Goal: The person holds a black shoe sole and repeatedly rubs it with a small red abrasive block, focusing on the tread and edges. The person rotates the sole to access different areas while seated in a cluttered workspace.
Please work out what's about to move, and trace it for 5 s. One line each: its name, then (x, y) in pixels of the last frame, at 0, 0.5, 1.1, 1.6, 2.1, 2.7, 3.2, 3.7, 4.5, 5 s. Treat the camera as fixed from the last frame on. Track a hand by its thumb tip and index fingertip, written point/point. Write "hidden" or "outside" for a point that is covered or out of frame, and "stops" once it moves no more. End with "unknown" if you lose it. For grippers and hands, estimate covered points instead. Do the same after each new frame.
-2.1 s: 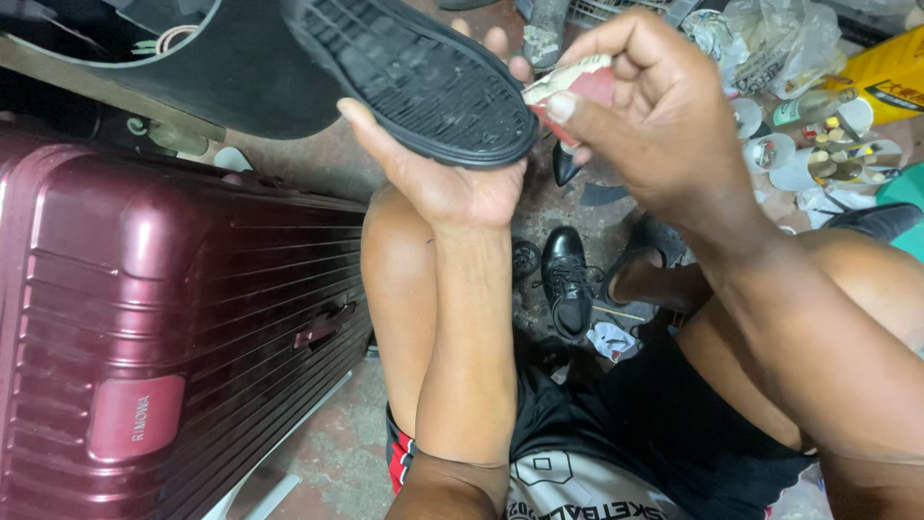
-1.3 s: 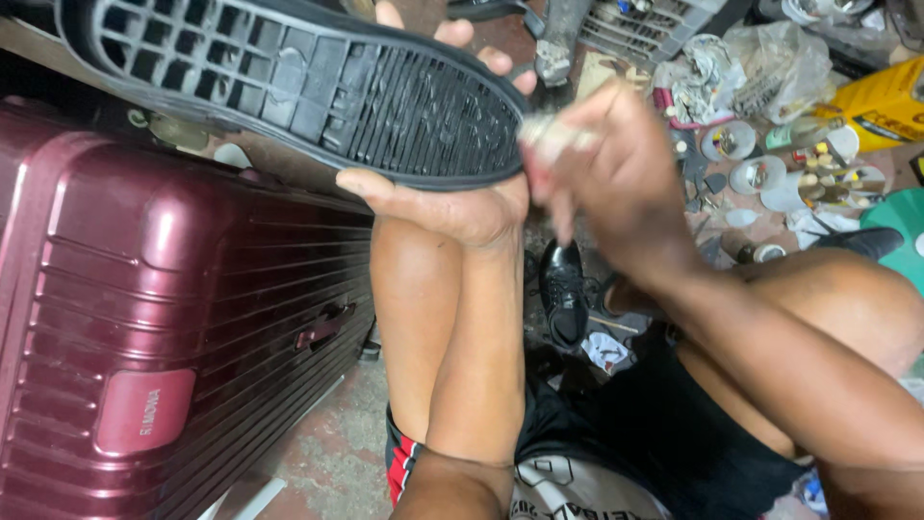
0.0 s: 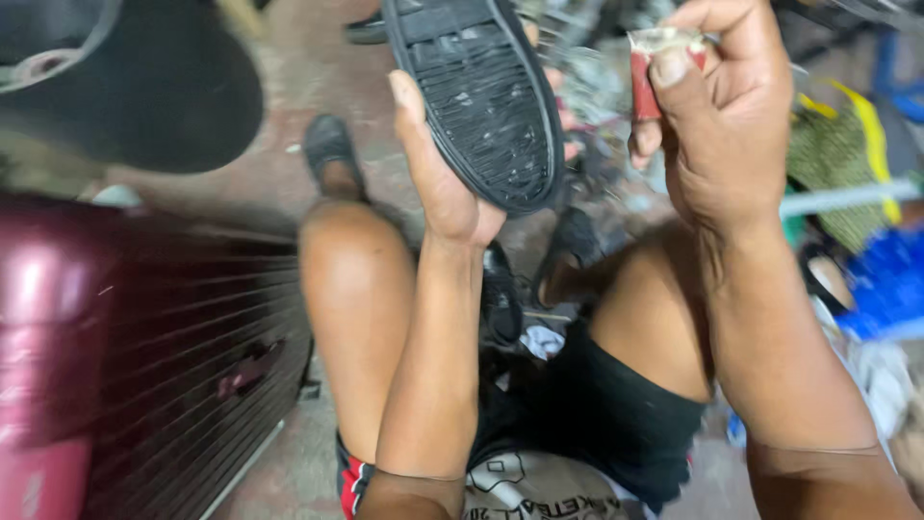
black rubber shoe sole: (450, 26) (581, 104) (581, 121) (583, 138) (584, 140) (566, 135) (553, 123) (552, 116) (547, 121) (545, 121)
folded red sandpaper: (661, 66) (636, 192) (615, 267) (611, 270) (610, 284) (623, 221) (610, 202) (597, 201) (608, 217) (607, 218)
left hand: (385, 88)/(515, 49) (540, 136)/(615, 142) (547, 140)/(618, 153) (568, 192)/(616, 168) (560, 192)/(600, 177) (554, 187)/(599, 161) (539, 176)/(587, 150) stops
right hand: (655, 69)/(663, 59) (638, 193)/(638, 183) (613, 253)/(615, 244) (616, 258)/(610, 250) (613, 269)/(611, 262) (633, 228)/(634, 219) (623, 198)/(624, 188) (605, 192)/(600, 194) (615, 218)/(615, 211) (619, 213)/(616, 209)

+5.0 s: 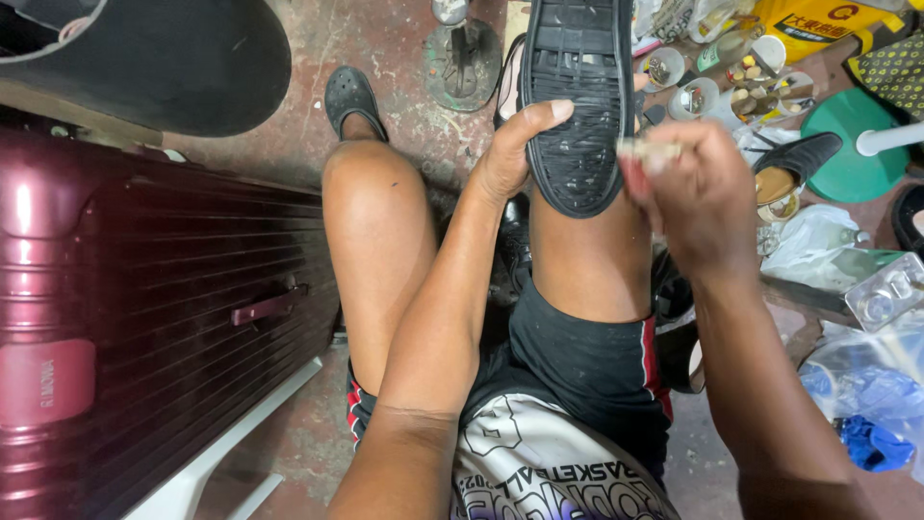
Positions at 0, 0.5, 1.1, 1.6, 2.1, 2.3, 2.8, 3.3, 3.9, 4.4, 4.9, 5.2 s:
black rubber shoe sole: (577, 43) (575, 40) (569, 34) (561, 36) (563, 29) (556, 30) (562, 36) (562, 36) (561, 45) (566, 40) (563, 42) (571, 37)
folded red sandpaper: (640, 163) (650, 171) (596, 213) (611, 202) (634, 142) (614, 155) (602, 192) (652, 143) (615, 207) (610, 179) (629, 171) (609, 214)
left hand: (562, 112)/(619, 80) (568, 107)/(619, 78) (561, 94)/(607, 84) (559, 106)/(608, 73) (558, 105)/(610, 69) (552, 101)/(607, 64) (559, 105)/(608, 64) (555, 112)/(609, 74) (556, 109)/(599, 74) (558, 106)/(597, 96) (555, 117)/(600, 84) (564, 104)/(600, 87)
right hand: (655, 157)/(652, 152) (659, 164)/(669, 155) (603, 205)/(617, 195) (614, 197)/(621, 194) (654, 132)/(649, 121) (626, 142)/(621, 138) (612, 172)/(606, 174) (672, 130)/(649, 130) (624, 197)/(620, 187) (636, 183)/(635, 177) (646, 161)/(646, 161) (631, 195)/(625, 193)

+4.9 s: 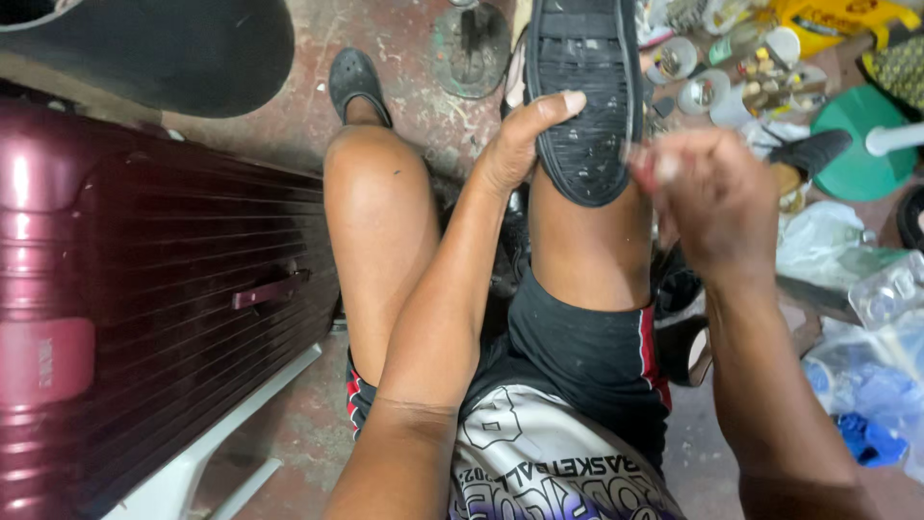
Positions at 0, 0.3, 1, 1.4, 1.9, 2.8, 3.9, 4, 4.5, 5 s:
black rubber shoe sole: (580, 32) (589, 28) (585, 33) (586, 35) (579, 35) outside (380, 20) (366, 19) outside outside
folded red sandpaper: (644, 166) (622, 209) (630, 172) (646, 167) (609, 216) (715, 182) (583, 90) (559, 100) (529, 91) (539, 59)
left hand: (570, 109)/(616, 76) (579, 96)/(615, 80) (588, 107)/(620, 79) (584, 110)/(614, 86) (581, 104)/(626, 52) (445, 52)/(591, 5) (271, 45)/(482, 15) (283, 63)/(459, 9) (330, 127)/(377, 3) (384, 108)/(445, 51)
right hand: (662, 156)/(662, 156) (646, 190)/(639, 188) (640, 179)/(649, 161) (662, 169)/(663, 159) (619, 214)/(627, 202) (718, 209)/(726, 156) (540, 151)/(611, 37) (513, 179)/(580, 55) (500, 142)/(538, 51) (511, 85)/(537, 25)

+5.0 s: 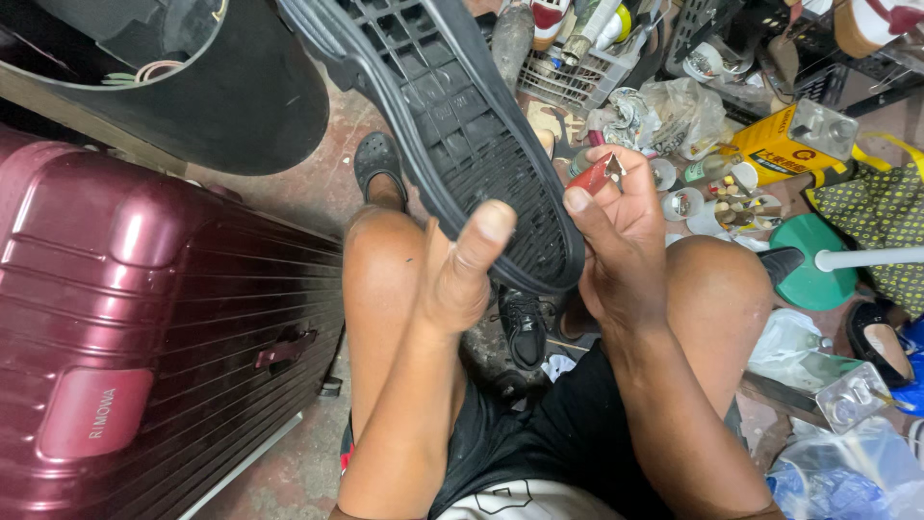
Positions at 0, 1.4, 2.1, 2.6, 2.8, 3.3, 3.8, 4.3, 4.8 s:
black rubber shoe sole: (450, 118) (465, 103) (390, 90) (369, 90) (348, 97) (395, 106) (345, 103) (319, 114) (363, 98)
folded red sandpaper: (596, 178) (528, 238) (507, 239) (499, 238) (526, 232) (495, 215) (492, 255) (487, 268) (496, 241)
left hand: (496, 211)/(526, 165) (417, 159)/(489, 137) (355, 180)/(432, 114) (339, 206)/(412, 115) (326, 219)/(399, 120) (382, 227)/(438, 131) (331, 245)/(397, 129) (318, 256)/(374, 116) (329, 202)/(410, 123)
right hand: (573, 195)/(594, 152) (516, 231)/(527, 208) (499, 240)/(507, 219) (493, 239)/(499, 221) (522, 233)/(528, 215) (482, 220)/(495, 201) (487, 259)/(490, 235) (476, 273)/(477, 250) (485, 242)/(490, 218)

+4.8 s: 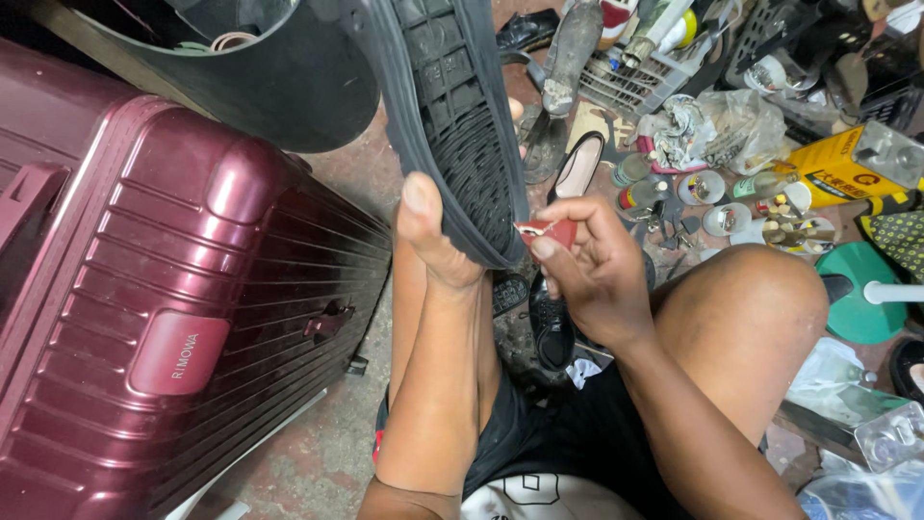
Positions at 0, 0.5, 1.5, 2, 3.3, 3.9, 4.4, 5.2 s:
black rubber shoe sole: (445, 79) (482, 87) (493, 88) (479, 71) (407, 43) (420, 46) (465, 70) (540, 102)
folded red sandpaper: (547, 234) (570, 158) (582, 146) (576, 208) (585, 155) (613, 150) (660, 98) (631, 103)
left hand: (404, 178)/(482, 108) (416, 149)/(509, 128) (418, 134)/(514, 113) (389, 114)/(510, 93) (337, 110)/(451, 57) (345, 115)/(464, 61) (354, 135)/(524, 99) (473, 170)/(573, 135)
right hand: (537, 234)/(543, 210) (559, 167)/(574, 139) (569, 150)/(582, 128) (569, 218)/(573, 198) (566, 189)/(578, 129) (583, 182)/(607, 122) (631, 147)/(671, 77) (606, 152)/(632, 81)

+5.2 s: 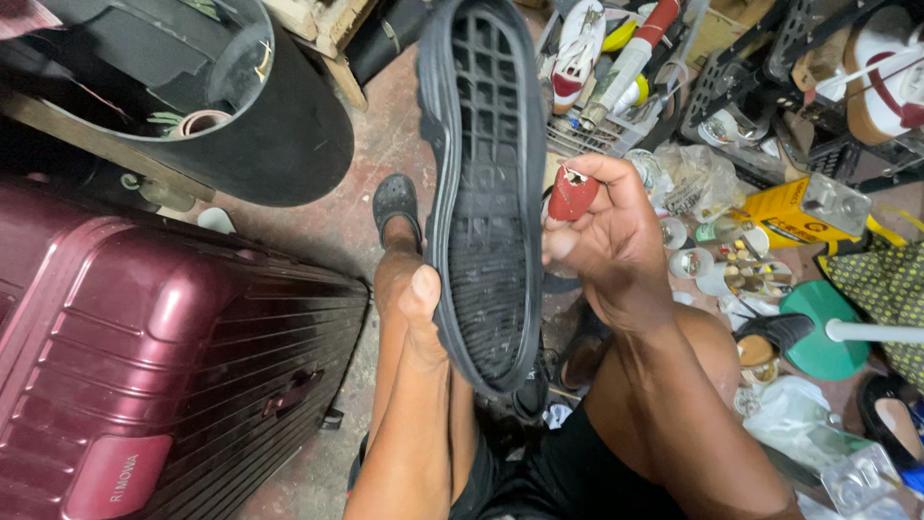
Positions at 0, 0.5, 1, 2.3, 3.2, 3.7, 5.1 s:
black rubber shoe sole: (484, 195) (477, 179) (480, 178) (572, 228) (476, 258) (504, 274) (498, 318)
folded red sandpaper: (572, 192) (543, 231) (550, 205) (633, 153) (556, 260) (568, 212) (682, 160)
left hand: (417, 268)/(520, 218) (427, 240)/(498, 206) (423, 243)/(504, 222) (576, 330)/(571, 220) (392, 186)/(459, 176) (440, 202)/(515, 196) (468, 228)/(548, 245)
right hand: (550, 238)/(573, 170) (538, 232)/(541, 207) (538, 220)/(547, 200) (602, 193)/(637, 126) (542, 265)/(551, 237) (559, 228)/(570, 201) (665, 162)/(681, 135)

